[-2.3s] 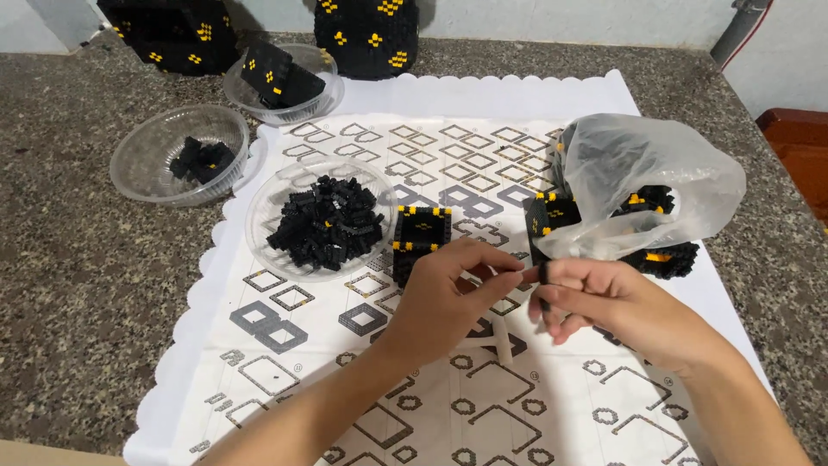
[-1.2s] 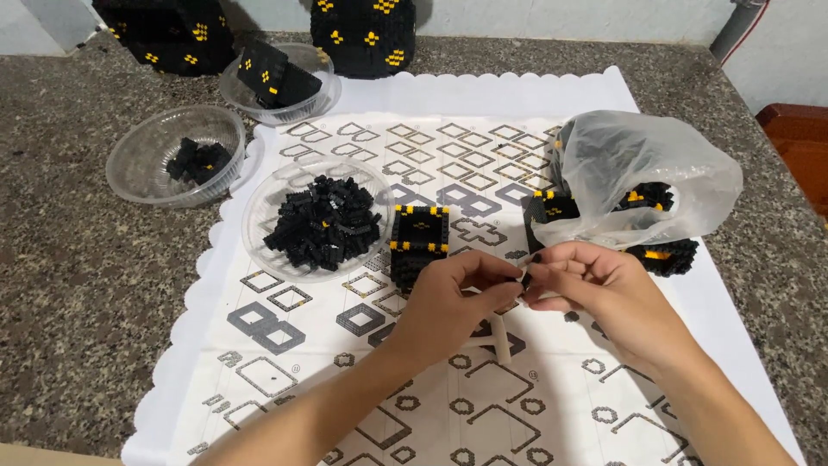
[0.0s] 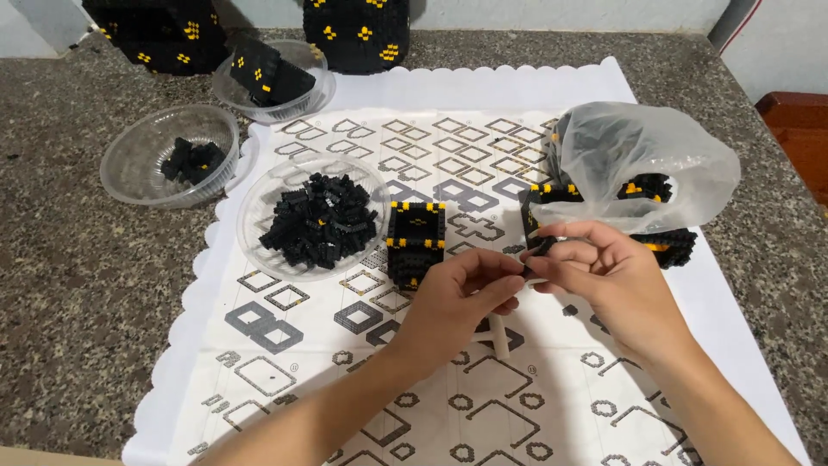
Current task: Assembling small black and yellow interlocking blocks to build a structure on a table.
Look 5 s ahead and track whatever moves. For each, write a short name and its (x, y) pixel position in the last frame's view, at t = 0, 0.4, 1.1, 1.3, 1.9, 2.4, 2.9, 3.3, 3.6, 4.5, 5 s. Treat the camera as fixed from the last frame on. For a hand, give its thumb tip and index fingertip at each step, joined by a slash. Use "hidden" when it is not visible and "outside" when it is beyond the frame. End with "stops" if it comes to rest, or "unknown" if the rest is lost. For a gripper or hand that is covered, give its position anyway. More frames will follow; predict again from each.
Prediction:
left hand: (519, 281)/(521, 273) (512, 275)/(515, 267) (507, 270)/(513, 265) (506, 271)/(512, 269) (496, 272)/(504, 271) (505, 270)/(510, 265) stops
right hand: (545, 264)/(540, 233) (543, 264)/(546, 235) (536, 277)/(551, 247) (535, 279)/(552, 249) (520, 286)/(542, 269) (530, 281)/(552, 265) (529, 279)/(549, 263) (534, 277)/(555, 264) (533, 279)/(555, 266) (534, 278)/(551, 256) (534, 277)/(551, 257)

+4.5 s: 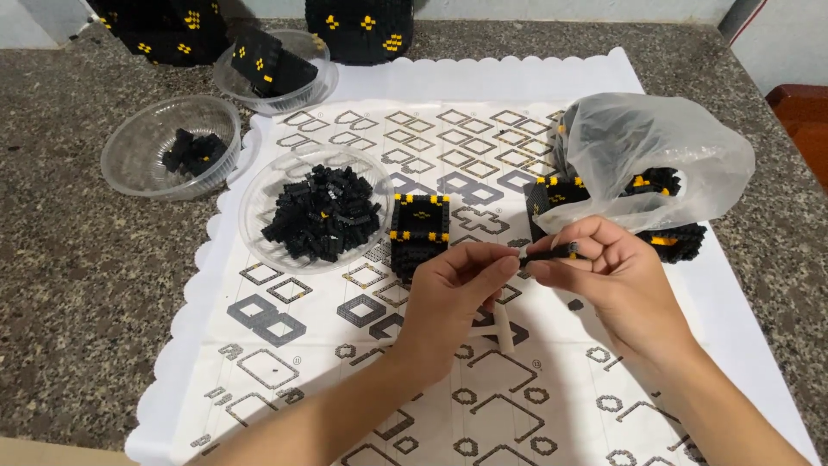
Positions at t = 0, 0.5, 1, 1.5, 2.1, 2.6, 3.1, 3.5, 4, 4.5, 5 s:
thin black block strip: (549, 254) (549, 253) (548, 255) (548, 257) (531, 279) (535, 288) (530, 279) (527, 289) stops
small white stick tool: (503, 328) (503, 328) (503, 328) (503, 328) (506, 329) (517, 262) (514, 267) (520, 274) (527, 278) (520, 281) (527, 271)
left hand: (513, 264)/(517, 258) (513, 264)/(514, 257) (510, 261)/(512, 258) (509, 261)/(511, 257) (485, 337)/(485, 300) (484, 264)/(496, 268) (497, 271)/(495, 266) (505, 274)/(505, 267) (510, 280)/(510, 281) (503, 283)/(502, 285) (510, 275)/(512, 271)
right hand: (540, 272)/(558, 249) (540, 270)/(558, 250) (536, 273)/(560, 257) (537, 274)/(561, 261) (529, 292)/(532, 272) (550, 293)/(531, 263) (545, 282)/(524, 271) (540, 297)/(522, 279) (539, 298)/(519, 272) stops

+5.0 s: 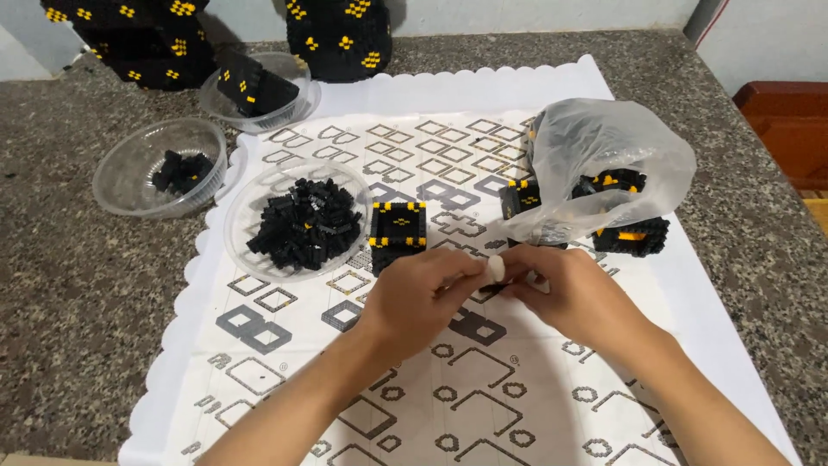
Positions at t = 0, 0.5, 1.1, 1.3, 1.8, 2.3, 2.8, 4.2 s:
thin black block strip: (497, 287) (503, 308) (512, 276) (507, 275) (508, 267) (499, 262) (486, 261) (474, 254)
small white stick tool: (494, 269) (482, 272) hidden hidden hidden (489, 294) stops
translucent plastic bag of blocks: (607, 168) (607, 168) (605, 169) (602, 167) (607, 161) (605, 166) (606, 167) (638, 128)
tiny yellow block: hidden hidden hidden hidden hidden hidden (645, 186) (699, 90)
left hand: (480, 275)/(482, 271) (477, 279)/(474, 271) (489, 283)/(500, 273) (489, 283)/(499, 270) (486, 277)/(495, 264) (481, 271)/(490, 259) (484, 278)/(481, 271) (475, 268)/(472, 261)
right hand: (514, 296)/(491, 273) (519, 298)/(501, 284) (626, 192)/(612, 185) (636, 176)/(621, 172) (640, 181)/(632, 180) (647, 188)/(614, 172) (650, 194)/(639, 163) (706, 92)/outside

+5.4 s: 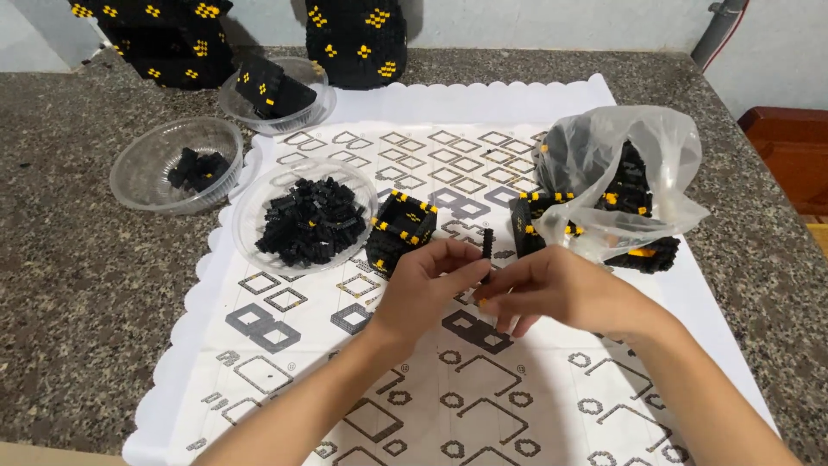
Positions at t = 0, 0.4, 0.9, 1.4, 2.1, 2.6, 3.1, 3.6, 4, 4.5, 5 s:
thin black block strip: (486, 251) (499, 258) (503, 245) (505, 245) (487, 258) (495, 257) (500, 248) stops
left hand: (488, 267)/(482, 258) (499, 270)/(496, 265) (495, 280)/(489, 263) (474, 250)/(472, 245) (482, 264)/(481, 261) (485, 266)/(478, 257) (476, 259)/(480, 247) (482, 268)/(483, 255) stops
right hand: (488, 309)/(477, 304) (488, 286)/(484, 304) (492, 266)/(485, 294) (494, 256)/(485, 277) (480, 289)/(472, 293) (494, 271)/(479, 258) (502, 262)/(487, 253) (499, 260)/(487, 259) stops

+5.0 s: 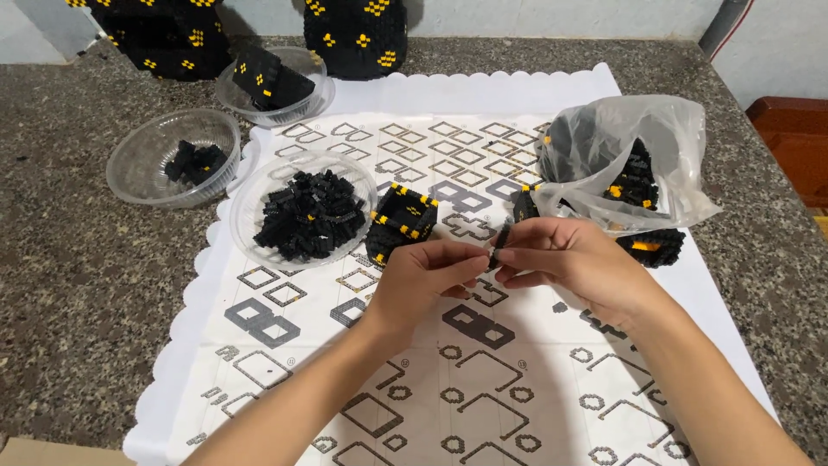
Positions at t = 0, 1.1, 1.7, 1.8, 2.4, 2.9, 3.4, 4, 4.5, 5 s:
thin black block strip: (499, 245) (497, 247) (499, 246) (500, 246) (499, 246) (488, 269) (482, 284) (480, 284) (487, 289) (486, 289)
small white stick tool: hidden hidden hidden hidden hidden (449, 240) hidden hidden (487, 259) (489, 258)
left hand: (483, 264)/(482, 252) (482, 264)/(481, 255) (486, 269)/(482, 258) (486, 271)/(482, 258) (489, 271)/(485, 260) (469, 284)/(474, 280) (459, 274)/(461, 251) (453, 260)/(462, 247) (479, 267)/(479, 274) (481, 261)/(480, 268)
right hand: (500, 257)/(494, 252) (500, 257)/(494, 251) (498, 260)/(491, 257) (499, 261)/(490, 255) (498, 261)/(493, 254) (494, 288)/(481, 246) (506, 291)/(499, 283) (485, 293)/(477, 271) (489, 291)/(479, 262) (486, 292)/(477, 263)

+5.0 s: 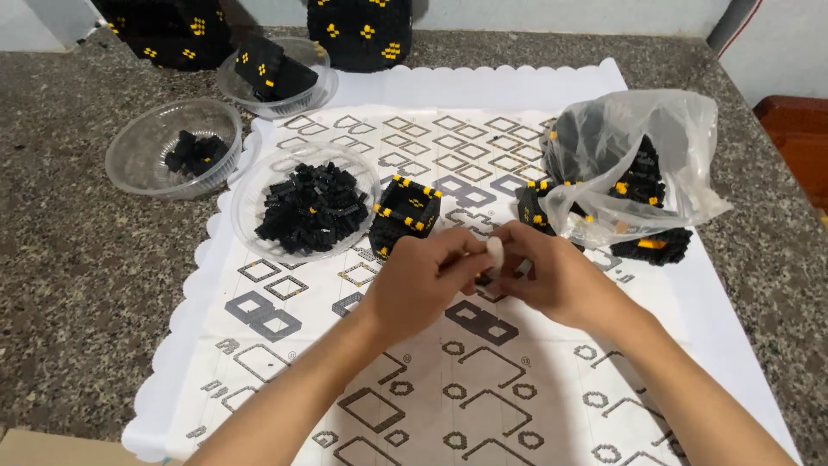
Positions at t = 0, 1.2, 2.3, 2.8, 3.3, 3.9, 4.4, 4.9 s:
thin black block strip: (490, 285) (489, 287) (487, 282) (490, 282) (495, 288) (496, 257) (499, 252) (497, 230)
small white stick tool: (495, 254) (490, 268) (490, 253) (477, 249) hidden hidden hidden hidden
tiny yellow block: (484, 276) hidden (477, 275) (478, 274) (482, 282) hidden hidden (491, 259)
left hand: (487, 257)/(486, 264) (486, 267)/(488, 275) (477, 257)/(484, 244) (466, 249)/(467, 237) (468, 262)/(468, 250) (492, 280)/(483, 276) (498, 279)/(485, 268) (500, 262)/(485, 254)
right hand: (491, 288)/(481, 259) (494, 293)/(482, 262) (493, 288)/(479, 258) (500, 292)/(490, 261) (514, 287)/(510, 275) (510, 254)/(497, 217) (620, 168)/(601, 220) (505, 254)/(503, 249)

